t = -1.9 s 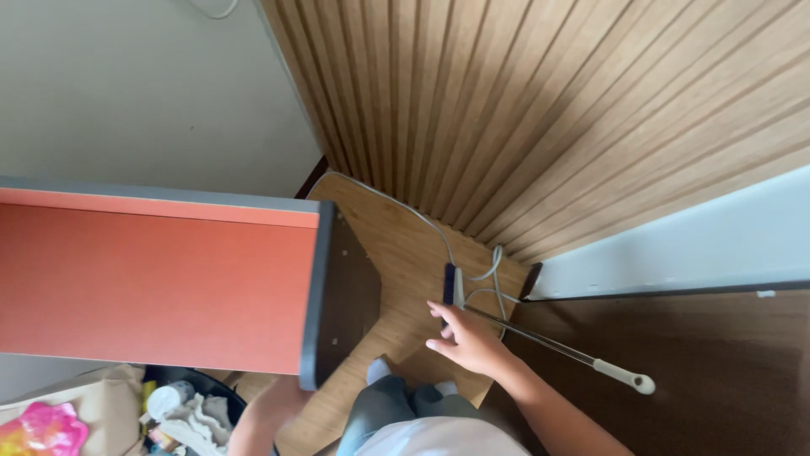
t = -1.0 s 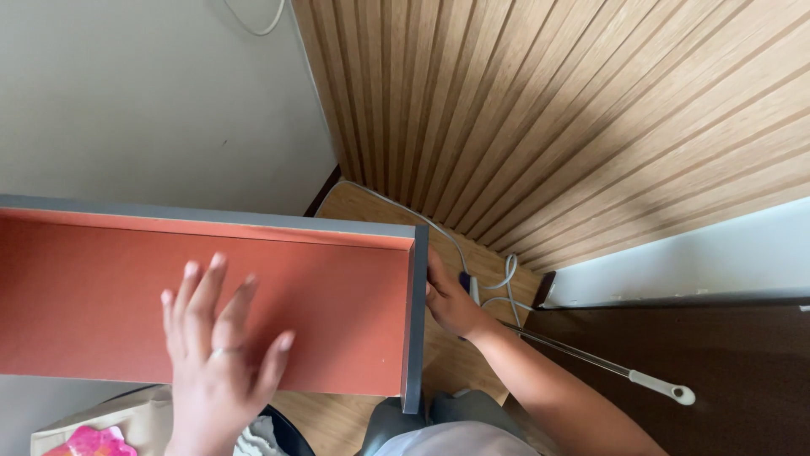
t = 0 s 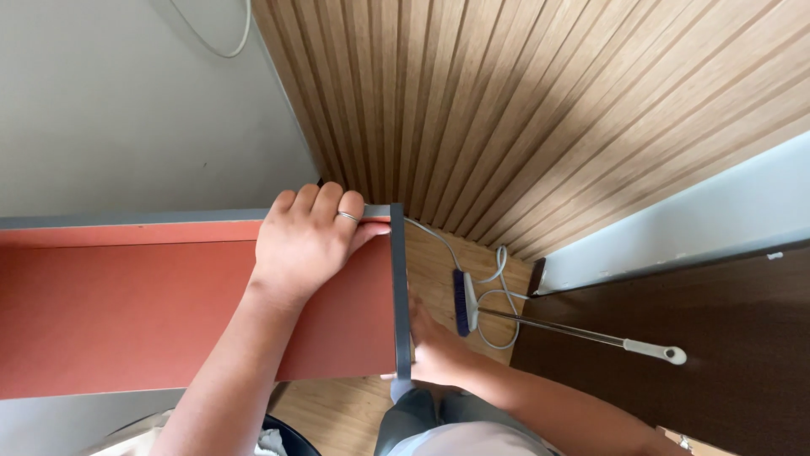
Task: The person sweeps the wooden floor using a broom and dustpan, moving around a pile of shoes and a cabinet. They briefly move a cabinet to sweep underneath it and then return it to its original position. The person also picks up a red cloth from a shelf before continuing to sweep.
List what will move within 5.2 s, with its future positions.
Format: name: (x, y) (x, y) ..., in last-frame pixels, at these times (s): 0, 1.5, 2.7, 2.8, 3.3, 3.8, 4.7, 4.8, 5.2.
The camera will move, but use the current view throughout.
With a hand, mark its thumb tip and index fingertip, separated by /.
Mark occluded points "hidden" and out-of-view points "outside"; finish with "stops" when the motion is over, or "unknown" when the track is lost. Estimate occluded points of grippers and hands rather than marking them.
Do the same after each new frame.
gray cabinet with orange top: (196, 310) (200, 183) (185, 200) (181, 203) (171, 198) (175, 192) (190, 145) (191, 145) (194, 153)
left hand: (388, 226)/(343, 209) (310, 42)/(267, 45) (32, 267)/outside outside outside outside/(6, 392) (85, 349)/(96, 357) (87, 349)/(99, 355) (88, 357)/(96, 365)
right hand: (384, 376)/(392, 285) (374, 186)/(357, 118) (372, 122)/(371, 113) (370, 120)/(368, 111) (371, 122)/(368, 119) (360, 106)/(356, 107) (325, 29)/(323, 25) (325, 29)/(323, 25) (327, 36)/(324, 32)

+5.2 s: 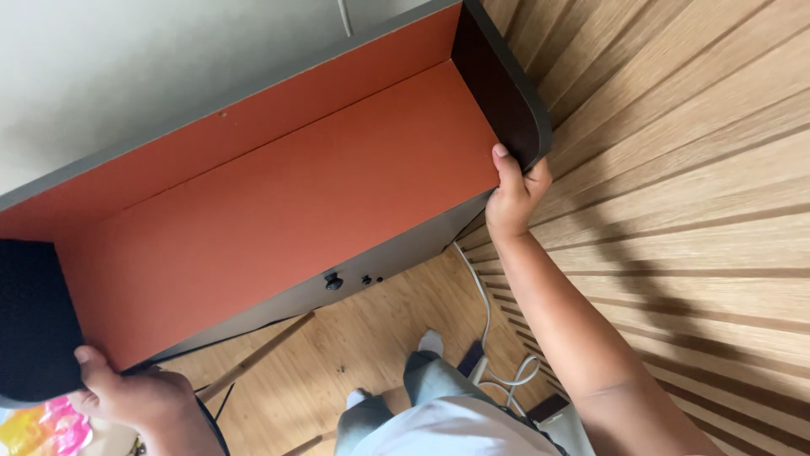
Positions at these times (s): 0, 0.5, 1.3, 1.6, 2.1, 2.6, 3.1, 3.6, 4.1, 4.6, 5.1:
gray cabinet with orange top: (278, 215) (282, 222) (265, 212) (264, 209) (270, 193) (266, 173) (283, 183) (281, 178) (279, 167) (276, 183) (294, 189)
left hand: (78, 361)/(85, 360) (88, 357)/(92, 351) (91, 361)/(84, 354) (80, 350)/(74, 348) (68, 326)/(70, 333) (84, 315)/(82, 314) (108, 335)/(96, 332) (92, 308)/(92, 304) (107, 308)/(92, 294) (102, 319)/(90, 304) (121, 316)/(107, 306)
right hand: (503, 153)/(503, 146) (506, 158)/(504, 149) (487, 126)/(484, 126) (486, 135)/(484, 134) (485, 131)/(487, 127) (477, 85)/(479, 79) (497, 105)/(502, 110) (500, 108)/(504, 112) (491, 81)/(491, 71) (497, 108)/(496, 103) (517, 116)/(523, 95)

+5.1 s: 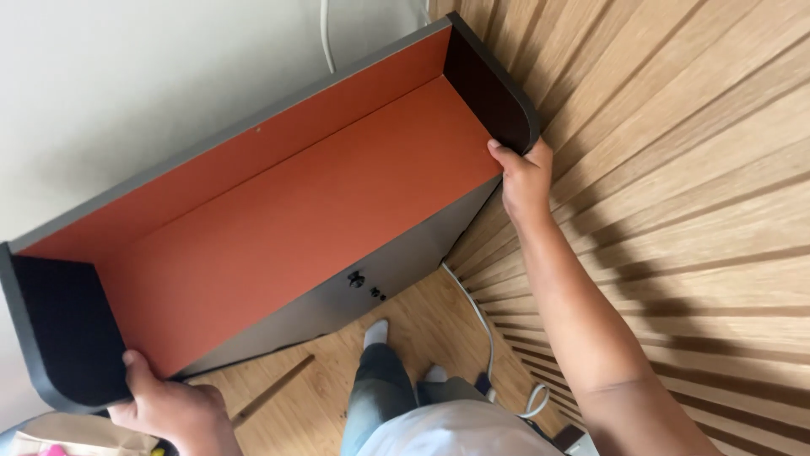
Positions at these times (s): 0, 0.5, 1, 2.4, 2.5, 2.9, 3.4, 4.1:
gray cabinet with orange top: (294, 225) (289, 222) (291, 234) (303, 255) (298, 252) (288, 259) (279, 265) (310, 280)
broom with purple bristles: (486, 386) (486, 386) (486, 386) outside outside outside outside outside
left hand: (127, 359)/(113, 350) (120, 364)/(118, 357) (119, 369)/(118, 352) (180, 357)/(129, 359) (150, 342)/(111, 340) (143, 342)/(111, 337) (142, 352)/(100, 353) (287, 425)/(288, 411)
right hand: (495, 147)/(498, 128) (485, 141)/(488, 127) (515, 274)/(506, 253) outside outside outside outside outside

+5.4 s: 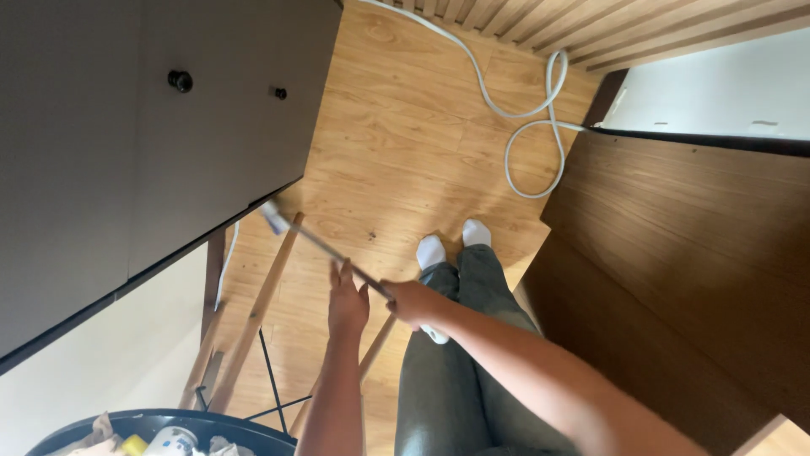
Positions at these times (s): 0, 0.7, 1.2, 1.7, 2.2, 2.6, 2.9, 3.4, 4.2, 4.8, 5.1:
broom with purple bristles: (339, 258) (318, 262) (353, 242) (454, 301) (355, 323) (317, 301) (404, 309) (369, 313) (436, 313) (468, 279) (518, 272)
left hand: (365, 290)/(347, 260) (355, 300)/(339, 265) (406, 293)/(397, 255) (472, 336)/(483, 303) (398, 335)/(396, 320) (366, 328)/(363, 310) (453, 337)/(451, 334) (423, 337)/(423, 335) (488, 348)/(486, 346) (492, 335)/(505, 302) (541, 327)/(548, 309)
right hand: (390, 308)/(377, 292) (356, 309)/(354, 304) (421, 289)/(405, 269) (525, 368)/(515, 338) (428, 354)/(428, 351) (367, 335)/(366, 327) (458, 354)/(461, 348) (437, 355)/(436, 358) (510, 383)/(504, 384) (528, 346)/(515, 336) (584, 335)/(570, 326)

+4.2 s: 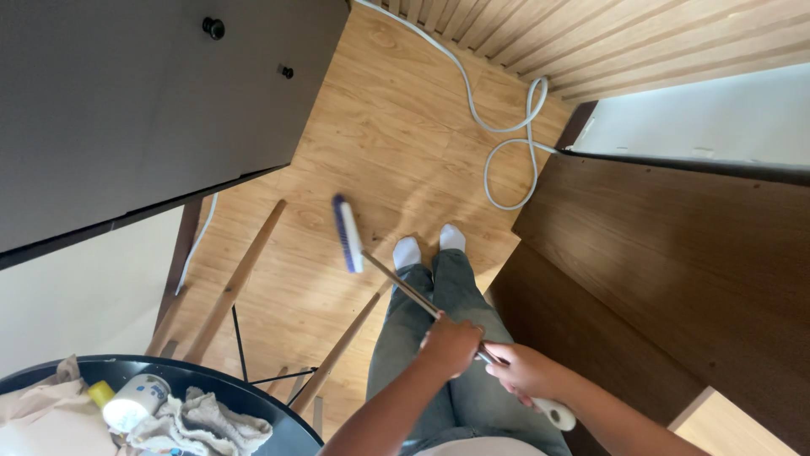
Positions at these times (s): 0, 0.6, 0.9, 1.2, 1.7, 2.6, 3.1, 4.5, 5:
broom with purple bristles: (424, 304) (457, 274) (504, 270) (525, 228) (504, 182) (529, 197) (524, 183) (521, 169) (530, 175)
left hand: (469, 342)/(467, 340) (473, 330)/(487, 300) (520, 325)/(526, 309) (528, 283)/(538, 272) (484, 201)/(491, 194) (516, 214)/(516, 209) (514, 196)/(515, 193) (510, 188)/(512, 185) (520, 193)/(522, 189)
right hand: (492, 370)/(485, 372) (509, 338)/(497, 330) (561, 328)/(548, 321) (649, 310)/(629, 290) outside outside outside unknown

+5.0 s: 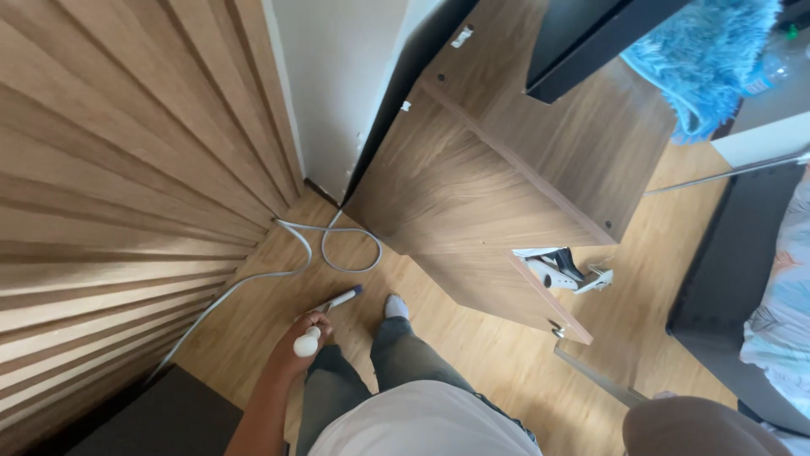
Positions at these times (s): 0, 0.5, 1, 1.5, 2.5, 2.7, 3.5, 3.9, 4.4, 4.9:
broom with purple bristles: (319, 319) (315, 323) (315, 327) (295, 341) (403, 349) (397, 345) (361, 312) (428, 358) (445, 374) (480, 404)
red and floral cloth: hidden (709, 342) (592, 188) (592, 188) (592, 188) (592, 188) (592, 188) (592, 188) hidden hidden
left hand: (330, 332)/(329, 324) (324, 332)/(325, 326) (327, 340)/(323, 330) (319, 374)/(316, 360) (432, 380)/(436, 371) (423, 379)/(433, 369) (381, 355)/(382, 350) (436, 400)/(439, 398) (445, 425)/(450, 415) (474, 449)/(479, 441)

